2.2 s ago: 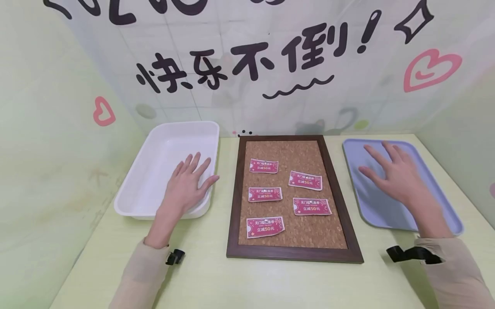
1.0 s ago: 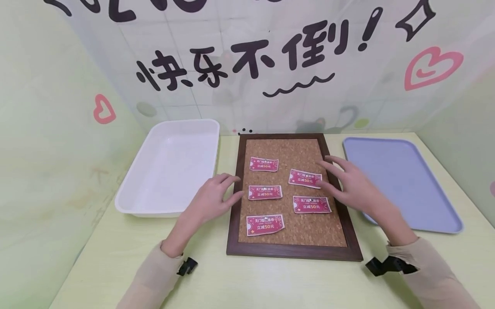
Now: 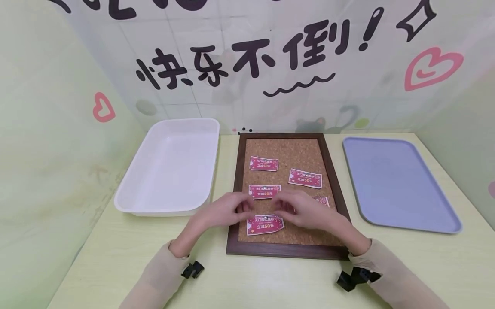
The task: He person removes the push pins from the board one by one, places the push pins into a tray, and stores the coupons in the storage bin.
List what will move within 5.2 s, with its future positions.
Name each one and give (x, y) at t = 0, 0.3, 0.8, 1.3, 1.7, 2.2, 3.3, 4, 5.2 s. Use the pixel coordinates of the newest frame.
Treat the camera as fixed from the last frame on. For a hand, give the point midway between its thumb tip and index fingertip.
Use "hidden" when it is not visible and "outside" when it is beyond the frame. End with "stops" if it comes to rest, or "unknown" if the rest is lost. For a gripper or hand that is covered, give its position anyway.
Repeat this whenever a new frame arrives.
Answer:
pink coupon: (265, 225) (265, 225) (265, 225) (264, 226) (263, 226) (263, 226) (259, 208) (232, 175) (187, 169)
metal push pin: (265, 218) (265, 218) (266, 218) (265, 218) (265, 218) (265, 218) (283, 189) (333, 167) (382, 171)
left hand: (255, 214) (255, 217) (252, 220) (251, 220) (251, 220) (251, 219) (243, 203) (216, 179) (172, 174)
right hand: (275, 212) (270, 218) (266, 221) (266, 221) (267, 222) (267, 222) (286, 192) (337, 170) (388, 171)

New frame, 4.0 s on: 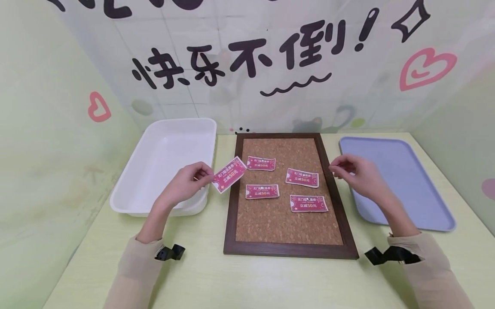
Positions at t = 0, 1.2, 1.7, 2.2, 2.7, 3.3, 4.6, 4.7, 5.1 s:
pink coupon: (229, 175) (184, 169) (181, 174) stops
metal push pin: (329, 167) (378, 170) (380, 173) stops
left hand: (213, 178) (169, 174) (167, 179) (165, 175) (173, 166) (208, 164) (281, 193) (284, 195) (291, 198)
right hand: (334, 169) (384, 170) (386, 173) (390, 171) (387, 166) (364, 166) (315, 198) stops

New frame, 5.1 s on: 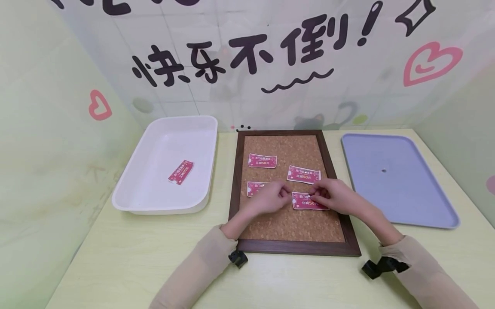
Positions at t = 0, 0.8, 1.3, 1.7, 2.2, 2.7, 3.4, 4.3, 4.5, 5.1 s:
pink coupon: (309, 202) (311, 202) (310, 201) (311, 200) (300, 193) (267, 172) (208, 158) (182, 170) stops
metal push pin: (310, 196) (309, 196) (309, 195) (318, 192) (327, 179) (354, 172) (388, 167) (393, 173) stops
left hand: (293, 196) (295, 198) (294, 198) (293, 199) (287, 189) (253, 173) (192, 164) (168, 175) (167, 177) (166, 170)
right hand: (313, 198) (312, 198) (313, 198) (323, 195) (331, 183) (358, 171) (393, 166) (399, 172) (400, 172) (402, 167)

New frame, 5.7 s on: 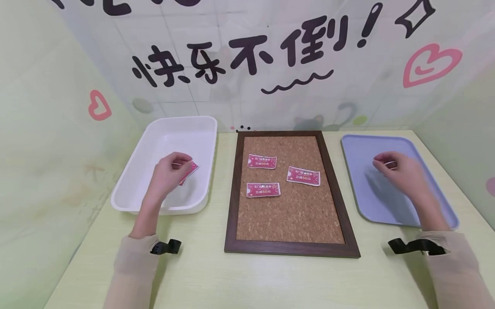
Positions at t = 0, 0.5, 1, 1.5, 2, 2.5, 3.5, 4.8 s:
pink coupon: (263, 190) (263, 190) (263, 190) (263, 190) (257, 189) (258, 190) (257, 191) (238, 167)
metal push pin: (263, 185) (263, 185) (263, 185) (263, 185) (263, 185) (263, 185) (263, 184) (315, 164)
left hand: (191, 162) (222, 168) (243, 177) (248, 185) (251, 185) (250, 185) (249, 187) (225, 166)
right hand: (378, 161) (340, 163) (297, 171) (270, 185) (265, 186) (264, 187) (265, 187) (319, 167)

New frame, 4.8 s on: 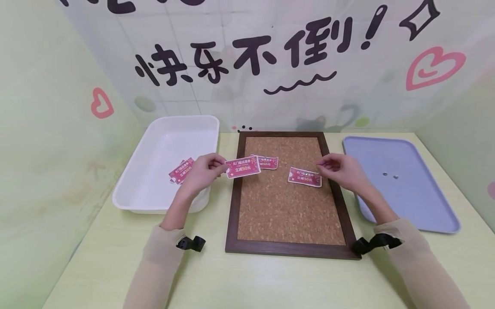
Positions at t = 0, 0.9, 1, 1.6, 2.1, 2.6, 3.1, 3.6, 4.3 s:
pink coupon: (243, 167) (194, 162) (192, 163) (184, 169) stops
metal push pin: (317, 166) (384, 165) (389, 166) (405, 177) stops
left hand: (227, 166) (179, 164) (177, 165) (169, 172) (168, 175) (166, 171) (180, 161) (215, 158) (257, 163)
right hand: (321, 168) (389, 165) (395, 167) (411, 178) (408, 180) (411, 178) (406, 166) (376, 160) (329, 164)

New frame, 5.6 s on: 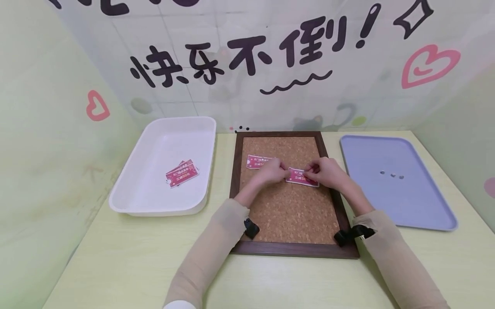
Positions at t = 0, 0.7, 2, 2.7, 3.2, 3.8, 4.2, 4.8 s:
pink coupon: (302, 177) (302, 177) (301, 176) (276, 163) (244, 153) (201, 153) (182, 160) (179, 171)
metal push pin: (304, 173) (304, 173) (316, 164) (336, 163) (366, 163) (402, 172) (409, 178) (407, 181)
left hand: (291, 175) (290, 176) (287, 174) (263, 164) (231, 157) (186, 159) (169, 166) (167, 179)
right hand: (308, 174) (308, 174) (320, 167) (340, 164) (371, 163) (406, 174) (416, 180) (416, 182)

